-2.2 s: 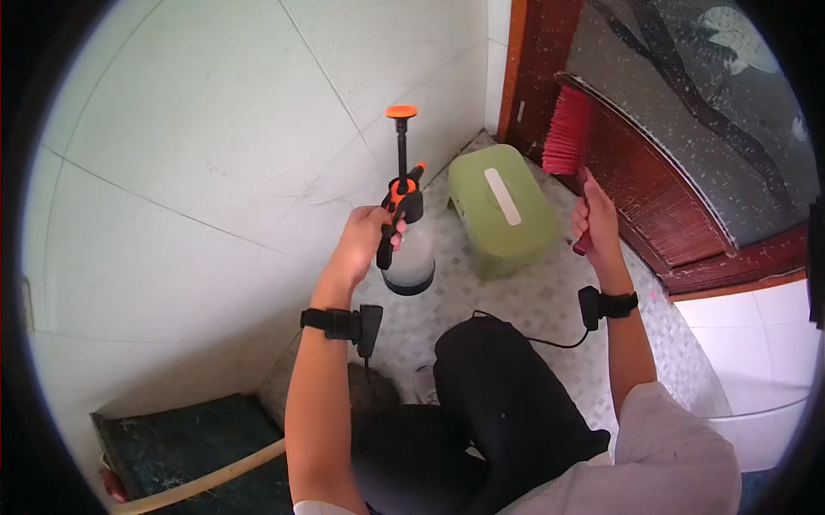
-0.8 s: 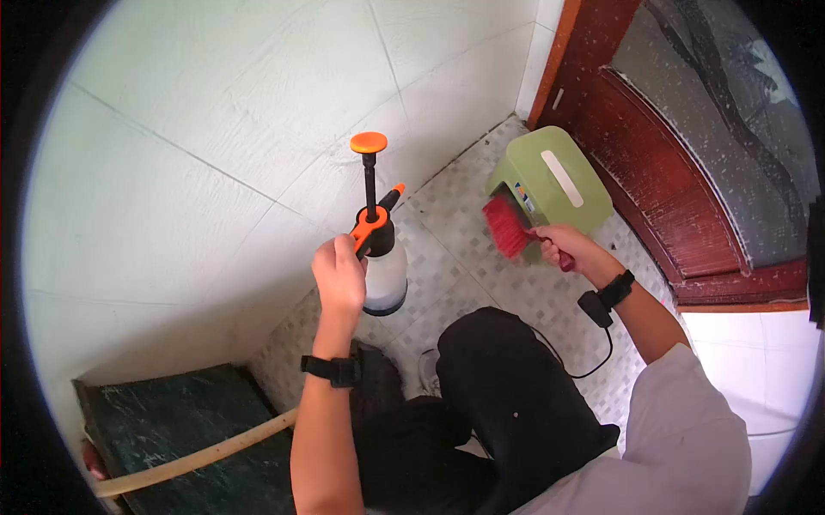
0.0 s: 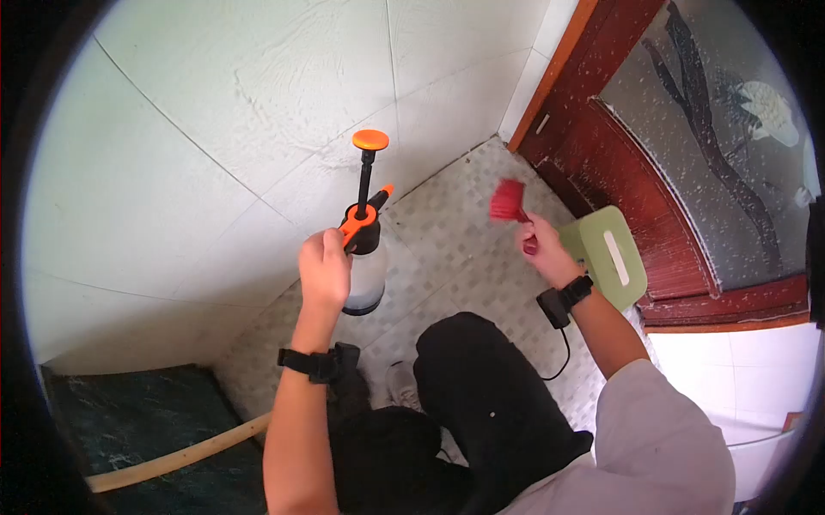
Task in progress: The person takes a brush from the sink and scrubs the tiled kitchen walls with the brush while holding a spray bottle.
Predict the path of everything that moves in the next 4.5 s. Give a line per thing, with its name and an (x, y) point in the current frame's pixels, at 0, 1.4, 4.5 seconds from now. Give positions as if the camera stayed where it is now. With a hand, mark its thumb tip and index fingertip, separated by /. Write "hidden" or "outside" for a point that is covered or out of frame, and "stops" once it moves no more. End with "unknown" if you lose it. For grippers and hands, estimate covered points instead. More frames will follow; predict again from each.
pump spray bottle with orange and black top: (362, 247) (354, 247) (310, 283)
red hand brush: (512, 206) (477, 81) (373, 192)
left hand: (332, 226)/(344, 250) (328, 227)/(340, 250) (282, 267)/(297, 280)
right hand: (528, 203)/(525, 214) (470, 97)/(460, 101) (393, 186)/(397, 188)

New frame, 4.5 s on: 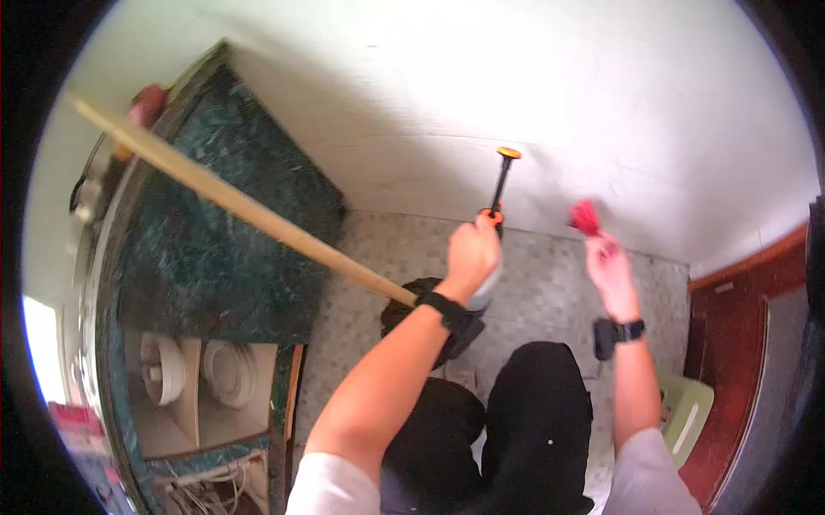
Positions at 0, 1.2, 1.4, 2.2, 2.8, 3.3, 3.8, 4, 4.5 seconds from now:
pump spray bottle with orange and black top: (489, 245) (394, 218) (347, 208) (318, 231) (281, 249) (298, 241) (328, 248) (326, 244) (338, 254)
red hand brush: (586, 221) outside (467, 150) (403, 132) (369, 161) (392, 144) (326, 70) (396, 98) (445, 134)
left hand: (481, 213)/(477, 233) (361, 203)/(380, 220) (320, 205)/(338, 221) (286, 230)/(305, 240) (257, 246)/(276, 259) (269, 235)/(288, 248) (291, 231)/(315, 244) (288, 227)/(313, 241) (301, 239)/(318, 248)
right hand: (604, 232)/(605, 236) (526, 28)/outside (551, 175)/(509, 160) (491, 112)/(445, 107) (405, 140)/(406, 130) (476, 114)/(438, 117) (421, 58)/(364, 60) (509, 80)/(444, 80) (530, 146)/(482, 134)

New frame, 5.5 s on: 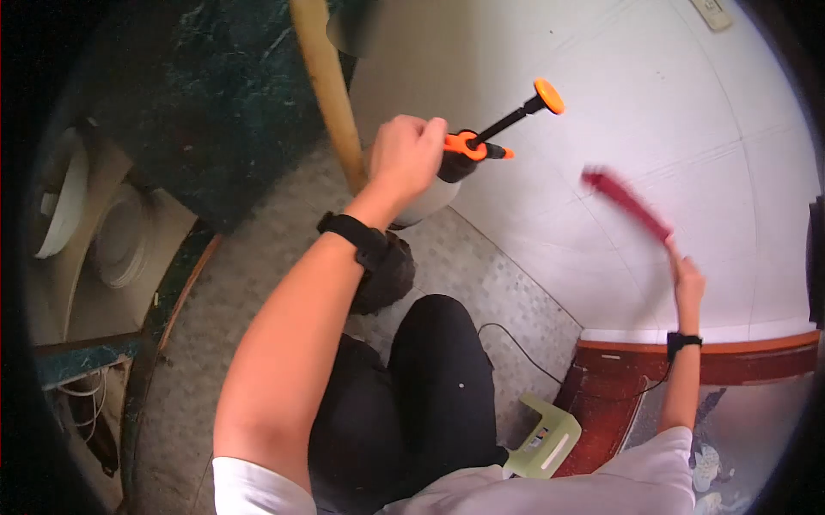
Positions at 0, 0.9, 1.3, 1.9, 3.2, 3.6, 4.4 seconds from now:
pump spray bottle with orange and black top: (449, 167) (459, 184) (452, 193) (461, 206) (424, 240) (397, 231) (400, 227)
red hand brush: (632, 206) hidden (636, 152) (776, 203) (418, 154) (332, 91) (385, 124)
left hand: (437, 121)/(415, 143) (452, 137)/(435, 152) (450, 137)/(431, 154) (460, 147)/(443, 158) (500, 235)/(488, 244) (475, 221)/(466, 232) (470, 219)/(470, 224)
right hand: (677, 259)/(671, 238) (788, 215)/(801, 211) (656, 231)/(663, 206) (740, 217)/(758, 219) (432, 136)/(431, 132) (367, 99)/(357, 92) (414, 100)/(412, 93)

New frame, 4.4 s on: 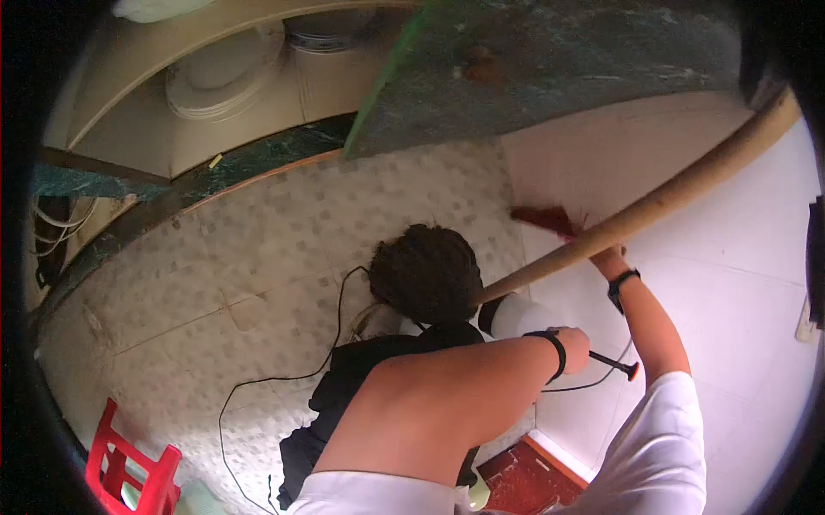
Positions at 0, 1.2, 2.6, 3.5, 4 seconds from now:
pump spray bottle with orange and black top: (528, 322) (538, 411) (560, 353) (569, 357) (562, 359)
red hand brush: (552, 221) (695, 404) (564, 360) (638, 337) (713, 386)
left hand: (577, 358)/(569, 355) (556, 406)/(545, 394) (570, 339)/(558, 343) (582, 341)/(567, 349) (573, 348)/(558, 350)
right hand: (585, 227)/(586, 220) (674, 430)/(690, 424) (547, 341)/(550, 342) (578, 367)/(604, 370) (665, 403)/(686, 404)

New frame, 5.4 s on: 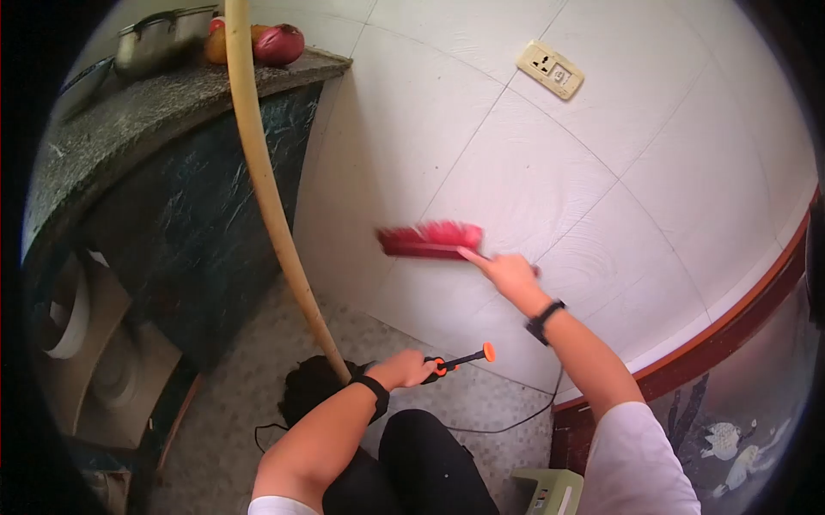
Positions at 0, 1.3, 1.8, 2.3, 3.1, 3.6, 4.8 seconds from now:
red hand brush: (438, 242) (696, 206) (583, 279) (502, 273) (549, 354) (540, 355) (676, 180)
right hand: (493, 264)/(466, 245) (671, 249)/(675, 243) (610, 318)/(614, 309) (521, 329)/(528, 316) (538, 354)/(524, 352) (535, 355)/(531, 358) (659, 238)/(664, 224)

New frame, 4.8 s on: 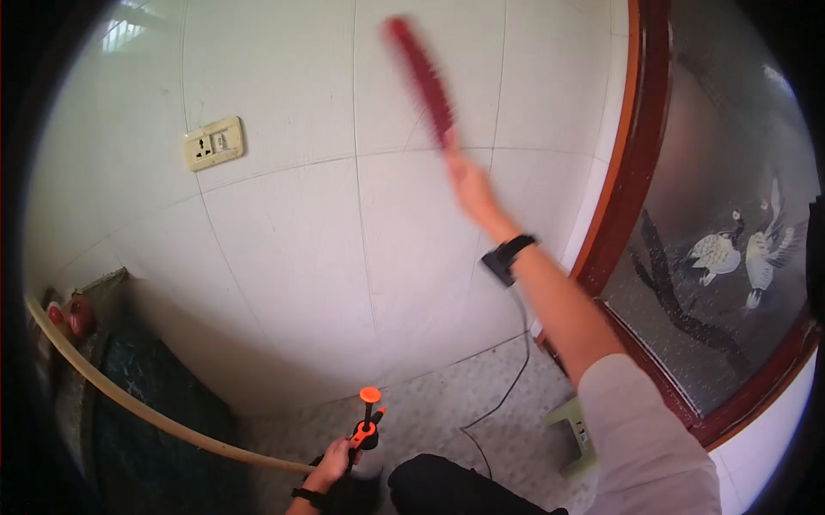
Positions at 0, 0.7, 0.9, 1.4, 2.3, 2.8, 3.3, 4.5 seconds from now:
pump spray bottle with orange and black top: (363, 438) (361, 438) (360, 443) (356, 445) (359, 446) (348, 453) (349, 462) (353, 461)
red hand brush: (425, 88) (449, 22) (336, 196) (417, 15) (111, 148) (356, 316) (217, 363) (188, 367)
left hand: (349, 438)/(358, 444) (346, 438)/(357, 448) (347, 442)/(356, 452) (343, 445)/(352, 451) (349, 444)/(354, 453) (342, 449)/(351, 454) (354, 443)/(363, 446) (371, 441)/(368, 428)
right hand: (455, 161)/(453, 141) (456, 89)/(460, 70) (392, 250)/(383, 220) (428, 73)/(433, 49) (149, 178)/(132, 158) (408, 293)/(377, 298) (253, 348)/(233, 341) (232, 395)/(218, 375)

